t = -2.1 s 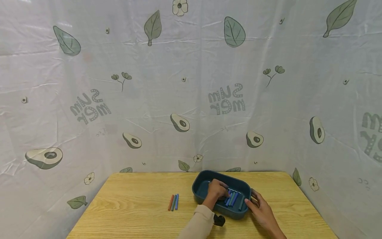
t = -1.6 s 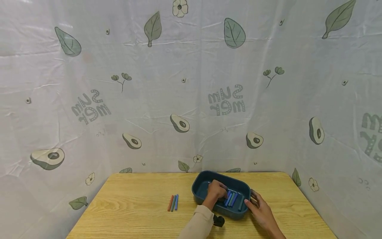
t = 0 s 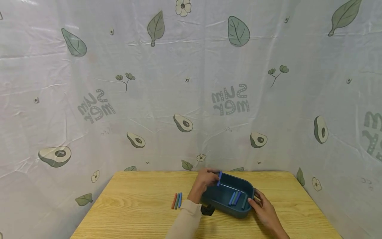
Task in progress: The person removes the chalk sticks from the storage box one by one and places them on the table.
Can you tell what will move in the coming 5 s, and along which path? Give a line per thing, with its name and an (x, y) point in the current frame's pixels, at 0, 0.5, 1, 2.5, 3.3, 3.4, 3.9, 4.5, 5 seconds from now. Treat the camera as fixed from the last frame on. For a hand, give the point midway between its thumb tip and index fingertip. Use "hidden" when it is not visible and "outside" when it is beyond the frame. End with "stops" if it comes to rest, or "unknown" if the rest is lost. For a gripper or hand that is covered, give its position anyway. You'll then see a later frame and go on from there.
dark blue chalk stick: (219, 179) (202, 177) (186, 182) (171, 201) stops
left hand: (224, 176) (205, 174) (189, 179) (173, 196) (178, 188) (179, 186) (190, 179) (206, 176) (219, 180)

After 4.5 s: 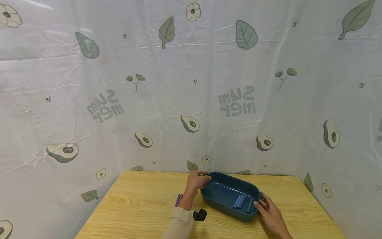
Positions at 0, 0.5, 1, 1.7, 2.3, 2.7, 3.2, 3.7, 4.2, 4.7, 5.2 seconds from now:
light blue chalk stick: (238, 201) (238, 201) (238, 201) (238, 201) (238, 204) (238, 203) (237, 200) (235, 195) (232, 190) (219, 186) (205, 185)
left hand: (213, 176) (225, 180) (233, 187) (241, 196) (243, 199) (243, 200) (241, 195) unknown

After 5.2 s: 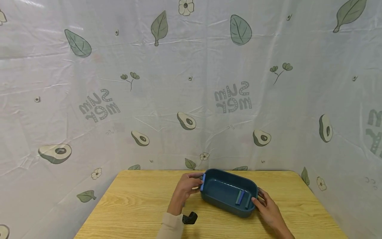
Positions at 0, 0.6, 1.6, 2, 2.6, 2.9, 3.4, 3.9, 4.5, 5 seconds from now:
light blue chalk stick: (203, 182) (185, 186) (173, 197) (173, 199) stops
left hand: (206, 178) (188, 182) (176, 193) (175, 195) (176, 192) (177, 190) (186, 183) (195, 178) (208, 174) (221, 176)

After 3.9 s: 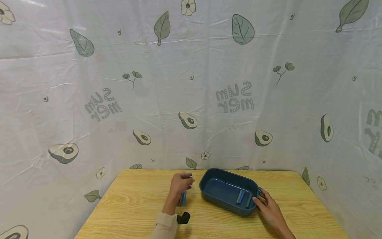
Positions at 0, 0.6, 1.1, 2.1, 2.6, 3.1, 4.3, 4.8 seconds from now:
light green chalk stick: (239, 197) (239, 197) (239, 197) (239, 197) (239, 199) (240, 201) (240, 198) (238, 189)
left hand: (196, 177) (209, 174) (222, 176) (242, 186) (246, 192) (244, 196) (244, 195) (241, 186)

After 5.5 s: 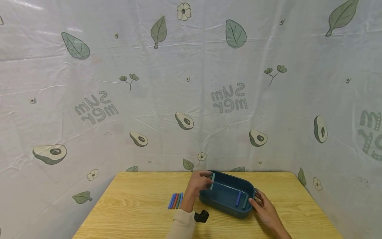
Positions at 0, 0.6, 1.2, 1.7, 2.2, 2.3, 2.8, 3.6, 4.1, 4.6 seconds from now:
light green chalk stick: (213, 181) (191, 182) (176, 188) (169, 193) (168, 197) (168, 198) stops
left hand: (216, 178) (194, 178) (179, 185) (173, 190) (171, 194) (171, 194) (172, 194) (174, 192) (179, 187) (192, 179)

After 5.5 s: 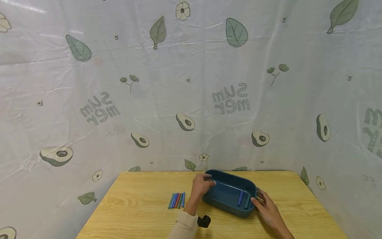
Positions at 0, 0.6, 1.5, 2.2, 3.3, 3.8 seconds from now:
dark blue chalk stick: (241, 198) (241, 198) (241, 196) (241, 196) (237, 190) (221, 184)
left hand: (217, 180) (234, 185) (246, 192) (245, 195) (241, 188) (225, 181)

